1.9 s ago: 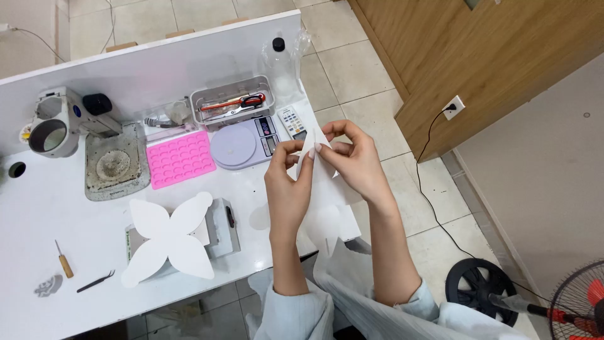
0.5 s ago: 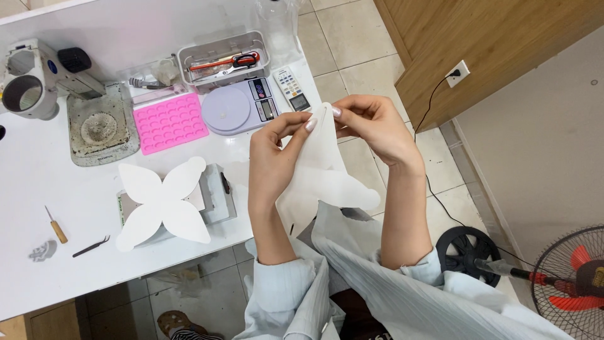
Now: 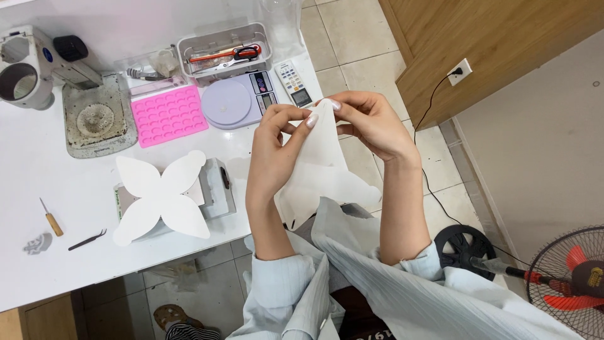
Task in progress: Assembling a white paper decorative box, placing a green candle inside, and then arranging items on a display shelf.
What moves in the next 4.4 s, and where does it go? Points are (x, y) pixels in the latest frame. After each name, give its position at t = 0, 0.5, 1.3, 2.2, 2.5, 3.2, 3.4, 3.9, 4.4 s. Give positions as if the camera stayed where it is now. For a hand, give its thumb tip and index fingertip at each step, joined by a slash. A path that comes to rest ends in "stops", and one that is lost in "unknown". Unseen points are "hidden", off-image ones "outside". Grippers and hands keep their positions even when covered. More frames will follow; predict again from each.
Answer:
white and green petal-shaped paper box: (311, 177) (308, 181) (310, 184) (316, 180) (268, 146) (224, 119) (254, 112) (283, 118) (278, 147)
left hand: (313, 120)/(312, 120) (313, 122)/(312, 116) (320, 142)/(307, 126) (316, 155)/(297, 126) (255, 131)/(236, 109) (158, 146)/(162, 150) (191, 139)/(194, 146) (211, 124)/(148, 145) (252, 119)/(244, 103)
right hand: (336, 103)/(324, 104) (333, 108)/(322, 106) (327, 117)/(322, 118) (323, 106)/(321, 107) (344, 92)/(342, 98) (309, 150)/(310, 151) (339, 100)/(315, 102) (335, 92)/(337, 80) (329, 106)/(349, 72)

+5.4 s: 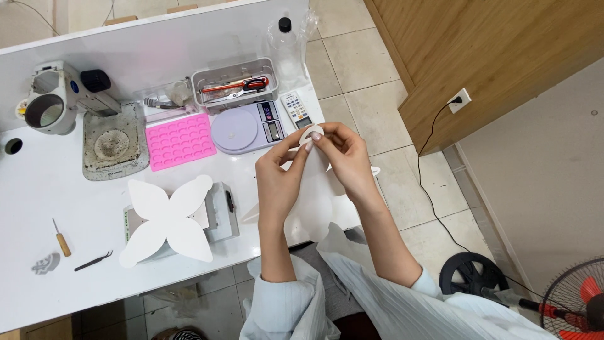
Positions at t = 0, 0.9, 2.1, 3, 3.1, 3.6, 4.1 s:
white and green petal-shaped paper box: (311, 184) (310, 201) (252, 142) (304, 144) (308, 148) (318, 187) (311, 182)
left hand: (309, 145)/(307, 127) (307, 163)/(299, 131) (176, 168)/(173, 170) (243, 156)/(231, 154) (247, 154)/(222, 151) (309, 149)/(311, 135) (298, 143)/(297, 133)
right hand: (317, 135)/(311, 132) (330, 148)/(322, 136) (322, 170)/(322, 168) (347, 114)/(351, 98) (349, 113)/(348, 106) (316, 157)/(320, 136) (313, 139)/(306, 135)

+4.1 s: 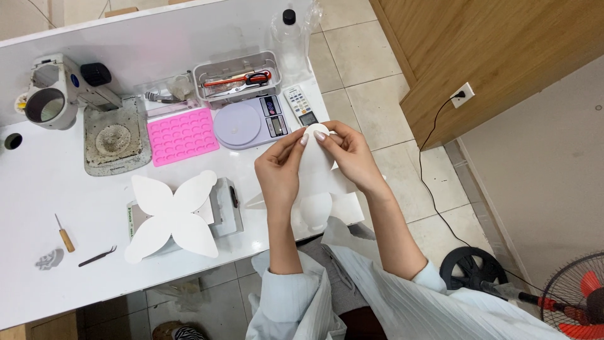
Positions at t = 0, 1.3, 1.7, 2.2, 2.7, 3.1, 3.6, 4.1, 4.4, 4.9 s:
white and green petal-shaped paper box: (316, 179) (314, 189) (312, 203) (296, 210) (246, 185) (239, 153) (277, 142) (285, 140) (286, 139) (294, 159)
left hand: (303, 140)/(302, 129) (310, 153)/(309, 143) (312, 167)/(315, 156) (302, 167)/(303, 162) (178, 160)/(180, 161) (163, 174)/(168, 173) (207, 161)/(209, 163) (268, 147)/(247, 117) (304, 154)/(260, 109) (284, 145)/(205, 149)
right hand: (319, 136)/(312, 131) (332, 134)/(321, 139) (330, 163)/(326, 160) (320, 164)/(320, 165) (323, 168)/(324, 168) (313, 177)/(311, 176) (328, 137)/(323, 122) (331, 128)/(324, 113) (313, 147)/(305, 119) (343, 129)/(338, 121)

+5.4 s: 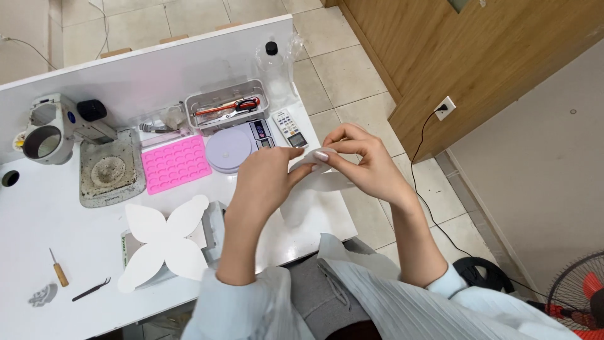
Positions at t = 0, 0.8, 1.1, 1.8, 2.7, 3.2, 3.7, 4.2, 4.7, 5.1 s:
white and green petal-shaped paper box: (319, 175) (312, 239) (312, 236) (292, 200) (285, 145) (307, 194) (305, 217) (298, 202) (298, 164) (294, 159)
left hand: (311, 170)/(295, 153) (328, 177)/(353, 176) (332, 179)/(343, 191) (315, 165)/(298, 191) (198, 175)/(179, 182) (318, 163)/(301, 166) (324, 157)/(328, 169) (320, 151)/(303, 178) (235, 108)/(259, 93) (225, 141)/(232, 121)
right hand: (325, 154)/(320, 153) (361, 161)/(322, 146) (357, 170)/(303, 152) (359, 157)/(290, 145) (341, 130)/(353, 106) (322, 149)/(312, 122) (323, 176)/(298, 140) (321, 181)/(291, 140) (407, 89)/(370, 74) (347, 161)/(338, 148)

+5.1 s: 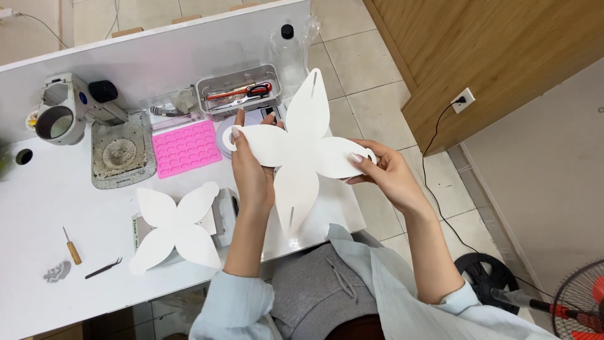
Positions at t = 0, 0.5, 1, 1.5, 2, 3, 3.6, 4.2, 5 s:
white and green petal-shaped paper box: (302, 151) (304, 141) (311, 156) (306, 156) (316, 147) (321, 140) (316, 137) (308, 147) (292, 190)
left hand: (232, 131)/(240, 110) (288, 163)/(295, 123) (311, 157)/(271, 125) (309, 160)/(264, 136) (345, 154)/(314, 123) (348, 144)/(337, 119) (347, 139)/(331, 118) (344, 145)/(324, 129) (284, 196)/(259, 191)
right hand: (357, 155)/(347, 142) (351, 131)/(345, 123) (366, 127)/(338, 130) (344, 139)/(341, 133) (352, 130)/(340, 127) (359, 131)/(338, 126) (349, 137)/(345, 141) (340, 138)/(337, 134) (317, 186)/(317, 183)

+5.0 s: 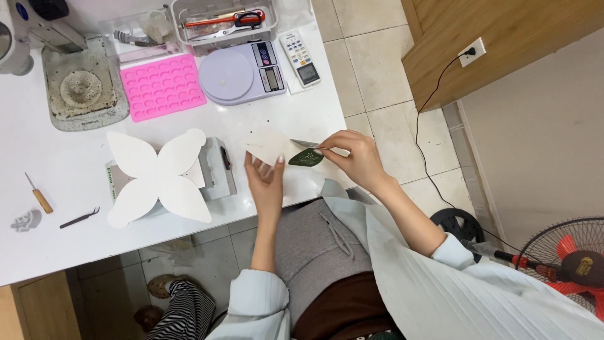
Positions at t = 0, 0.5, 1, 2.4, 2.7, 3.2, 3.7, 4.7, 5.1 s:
white and green petal-shaped paper box: (291, 153) (303, 156) (302, 157) (313, 163) (311, 147) (313, 144) (315, 146) (314, 143) (307, 144)
left hand: (281, 159)/(251, 151) (306, 155)/(291, 129) (287, 163)/(287, 160) (309, 165)/(307, 164) (308, 153)/(307, 152) (308, 145)/(307, 144) (308, 147)/(308, 146) (305, 147)/(302, 136) (283, 158)/(267, 159)

